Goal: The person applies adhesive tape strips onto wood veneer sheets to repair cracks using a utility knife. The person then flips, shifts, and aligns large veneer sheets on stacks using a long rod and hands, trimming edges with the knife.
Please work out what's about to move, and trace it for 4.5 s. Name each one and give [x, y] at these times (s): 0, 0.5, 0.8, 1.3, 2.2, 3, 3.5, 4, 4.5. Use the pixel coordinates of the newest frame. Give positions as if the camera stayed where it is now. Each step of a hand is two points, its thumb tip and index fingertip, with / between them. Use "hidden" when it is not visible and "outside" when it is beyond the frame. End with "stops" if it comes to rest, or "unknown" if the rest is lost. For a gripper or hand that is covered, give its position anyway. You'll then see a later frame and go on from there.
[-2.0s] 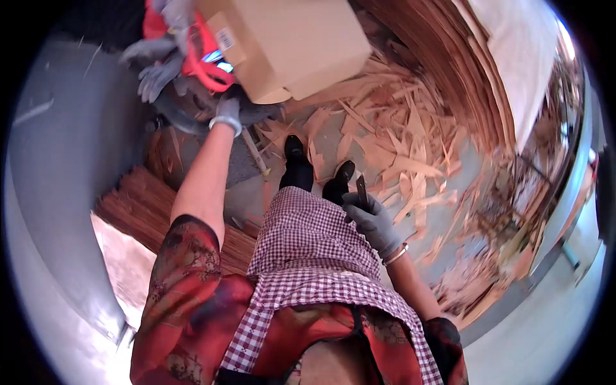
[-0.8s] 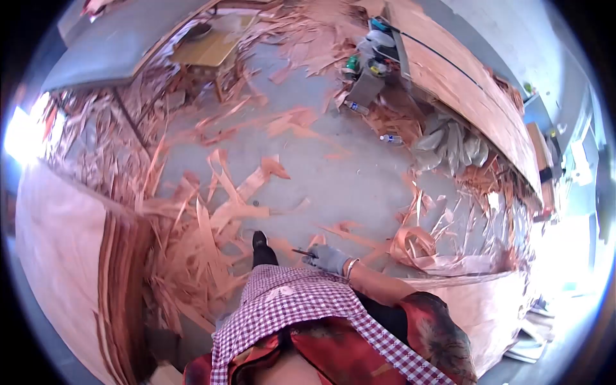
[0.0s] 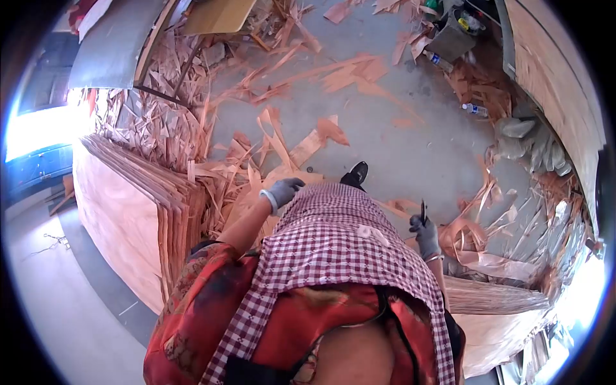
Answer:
black utility knife: [424, 213] [425, 149] [424, 100] [508, 82] [531, 82] [521, 49] [509, 51] [465, 82] [461, 144]
large veneer sheet: [558, 87] [558, 87] [558, 87] [558, 87] [540, 23] [537, 37] [534, 46] [571, 77] [571, 77]
left hand: [296, 190]/[303, 181] [344, 155]/[341, 156] [331, 96]/[331, 98] [343, 31]/[341, 31] outside outside outside [522, 9]/[523, 10] [556, 87]/[552, 89]
right hand: [414, 216]/[412, 218] [419, 154]/[418, 159] [416, 102]/[416, 109] [497, 71]/[489, 75] [528, 72]/[521, 73] [517, 41]/[514, 42] [509, 45]/[506, 46] [465, 70]/[461, 73] [464, 132]/[458, 133]

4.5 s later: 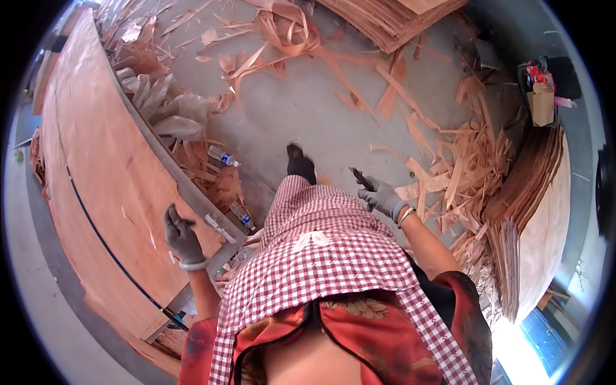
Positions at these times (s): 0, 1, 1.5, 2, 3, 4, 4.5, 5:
black utility knife: [363, 180] [368, 77] [337, 65] [338, 80] [385, 113] [380, 57] [321, 61] [210, 75]
long veneer strip: [393, 87] [393, 87] [393, 87] [393, 87] [394, 91] [369, 44] [282, 45] [209, 98]
left hand: [175, 215]/[181, 210] [311, 113]/[302, 106] [330, 110]/[318, 105] [328, 110]/[317, 103] [333, 120]/[324, 110] [335, 86]/[330, 87] [278, 79]/[279, 81] [215, 132]/[209, 125]
right hand: [359, 192]/[358, 190] [372, 79]/[369, 80] [338, 65]/[338, 64] [340, 79]/[336, 81] [380, 117]/[380, 119] [377, 62]/[377, 62] [325, 69]/[323, 71] [219, 82]/[200, 92]

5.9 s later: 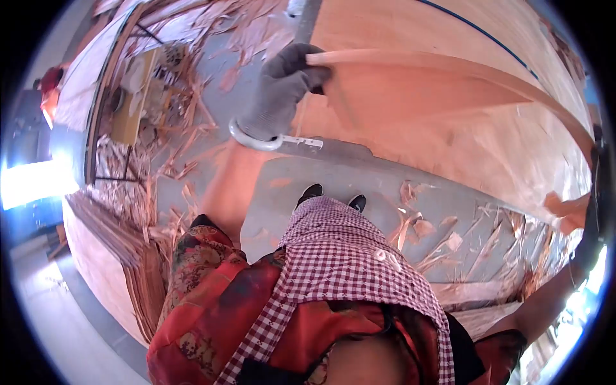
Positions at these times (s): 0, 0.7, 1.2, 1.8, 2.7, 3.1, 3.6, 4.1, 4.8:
black utility knife: hidden [470, 165] [455, 163] [460, 166] [448, 177] [456, 168] [452, 182] stops
long veneer strip: [457, 85] [382, 159] [379, 160] [394, 163] [396, 147] [396, 144] [404, 148] [403, 148] [397, 150]
left hand: [320, 75]/[324, 58] [288, 140]/[287, 129] [290, 136]/[285, 124] [330, 148]/[328, 131] [321, 160]/[317, 142] [343, 154]/[329, 133] [348, 154]/[339, 131] stops
right hand: [587, 153]/[592, 144] [470, 173]/[471, 169] [452, 168]/[454, 163] [458, 173]/[457, 165] [457, 184]/[452, 171] [465, 172]/[461, 161] [464, 184]/[458, 174] [465, 185]/[459, 175] [456, 184]/[452, 173]

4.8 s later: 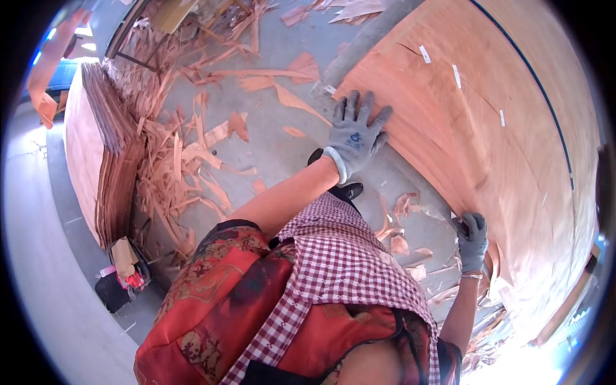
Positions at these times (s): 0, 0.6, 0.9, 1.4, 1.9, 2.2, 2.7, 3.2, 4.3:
black utility knife: [460, 224] [467, 220] [457, 164] [457, 154] [408, 114] [361, 81] [408, 127] [444, 206] hidden
long veneer strip: [428, 164] [437, 161] [431, 152] [419, 153] [408, 146] [404, 148] [400, 147] [428, 160] [426, 160]
left hand: [384, 135]/[389, 109] [382, 132]/[387, 106] [381, 131]/[386, 105] [379, 131]/[386, 105] [380, 131]/[370, 96] [379, 131]/[363, 96] [380, 132]/[369, 96] [384, 132]/[376, 98] [383, 134]/[379, 98]
right hand: [464, 227]/[467, 216] [464, 219]/[467, 212] [454, 163]/[461, 150] [447, 156]/[453, 147] [411, 129]/[409, 132] [370, 93]/[380, 93] [416, 144]/[421, 140] [444, 219]/[450, 218] [418, 322]/[426, 322]

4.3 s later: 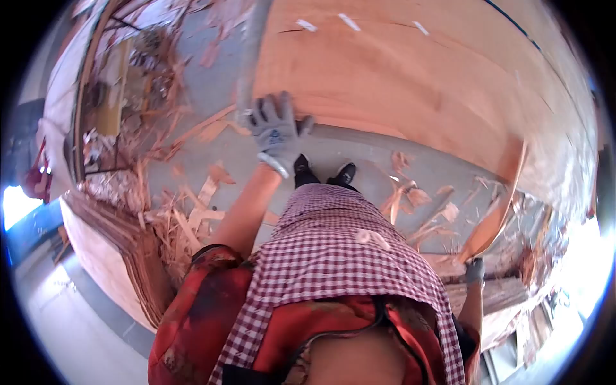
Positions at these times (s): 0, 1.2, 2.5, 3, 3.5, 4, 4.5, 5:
black utility knife: hidden [262, 161] outside outside outside hidden outside outside
long veneer strip: [361, 117] [310, 101] stops
left hand: [310, 120]/[285, 93] [175, 167]/[180, 163] [161, 74]/[165, 73] outside outside outside outside outside
right hand: [466, 261]/[473, 257] [244, 179]/[249, 177] outside [249, 9]/[258, 8] outside unknown

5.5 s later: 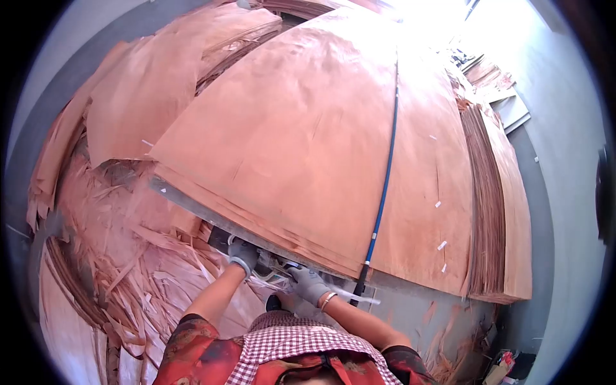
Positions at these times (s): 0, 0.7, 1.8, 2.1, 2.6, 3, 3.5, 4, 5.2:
black utility knife: [285, 273] hidden [485, 323] [492, 309] [498, 275] [487, 237] [476, 234] [477, 239] [474, 278]
white tape strip: [322, 288] hidden [472, 321] [487, 308] [491, 276] [482, 241] [474, 249] [476, 259] [470, 284]
left hand: [253, 244]/[252, 236] [174, 333]/[171, 335] [471, 312]/[470, 310] [487, 301]/[488, 300] [495, 262]/[494, 259] [475, 241]/[475, 238] [471, 242]/[475, 232] [470, 242]/[473, 235] [466, 265]/[471, 254]
right hand: [290, 280]/[289, 271] [293, 283]/[291, 279] [485, 325]/[485, 320] [489, 313]/[485, 309] [495, 278]/[492, 277] [484, 242]/[481, 241] [473, 240]/[471, 239] [474, 244]/[473, 246] [472, 284]/[470, 285]

